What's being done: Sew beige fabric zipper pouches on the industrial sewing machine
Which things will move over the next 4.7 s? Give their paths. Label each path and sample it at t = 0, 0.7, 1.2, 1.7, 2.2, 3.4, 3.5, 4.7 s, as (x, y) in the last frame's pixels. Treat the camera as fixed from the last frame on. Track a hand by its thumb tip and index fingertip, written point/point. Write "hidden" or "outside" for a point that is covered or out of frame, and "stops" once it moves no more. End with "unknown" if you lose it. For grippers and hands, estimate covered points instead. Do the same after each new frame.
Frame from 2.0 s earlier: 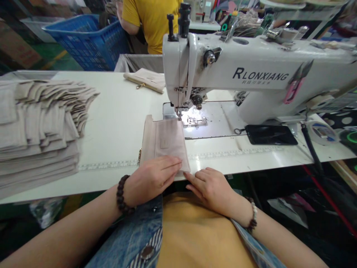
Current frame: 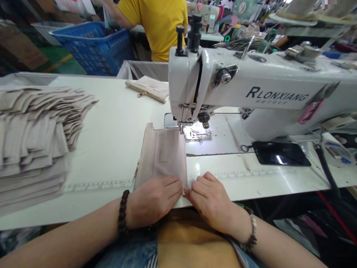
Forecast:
beige zipper pouch: (162, 160) (162, 133) (160, 119) (159, 115) (143, 135) (152, 150) (152, 150) (149, 131)
left hand: (181, 193)/(182, 195) (178, 153)/(181, 156) (176, 140)/(179, 140) (177, 131)/(178, 133) (165, 162)/(170, 146) (185, 158)/(189, 158) (185, 158)/(188, 159) (175, 146)/(182, 143)
right hand: (189, 192)/(193, 202) (186, 163)/(189, 165) (184, 148)/(185, 147) (184, 146)/(183, 147) (184, 160)/(185, 152) (198, 165)/(189, 160) (196, 165)/(191, 164) (195, 145)/(196, 144)

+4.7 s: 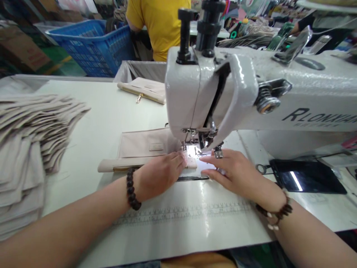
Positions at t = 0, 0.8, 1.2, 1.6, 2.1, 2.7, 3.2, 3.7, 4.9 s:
beige zipper pouch: (146, 150) (147, 142) (148, 143) (148, 143) (82, 45) hidden hidden hidden hidden
metal swing-away seam guide: (202, 155) (202, 155) (202, 155) (202, 155) (202, 155) (198, 156) (213, 159) stops
left hand: (178, 168)/(186, 163) (181, 157)/(184, 156) (180, 159)/(185, 157) (180, 159)/(184, 157) (100, 70)/(113, 59) outside outside unknown
right hand: (203, 171)/(203, 167) (192, 169)/(190, 155) (191, 169)/(190, 157) (192, 167)/(190, 156) (196, 164)/(197, 169) (197, 173)/(196, 168) unknown

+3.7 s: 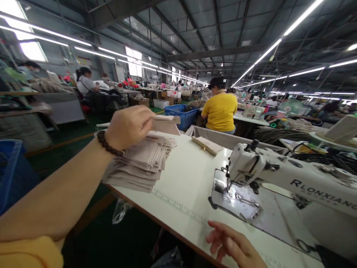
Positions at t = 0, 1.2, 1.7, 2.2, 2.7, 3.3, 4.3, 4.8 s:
beige zipper pouch: (159, 124) (245, 221) (221, 232) (225, 234) (222, 233) (215, 222) (207, 207) (207, 208)
left hand: (153, 123)/(155, 123) (206, 213)/(225, 204) (239, 220)/(238, 212) (244, 214)/(239, 212) (241, 213)/(236, 213) (235, 203)/(226, 205) (228, 201)/(225, 201) (227, 202)/(226, 202)
right hand: (231, 235)/(207, 221) (269, 246)/(263, 248) (239, 222)/(246, 245) (244, 227)/(253, 251) (243, 228)/(256, 254) (238, 228)/(245, 240) unknown

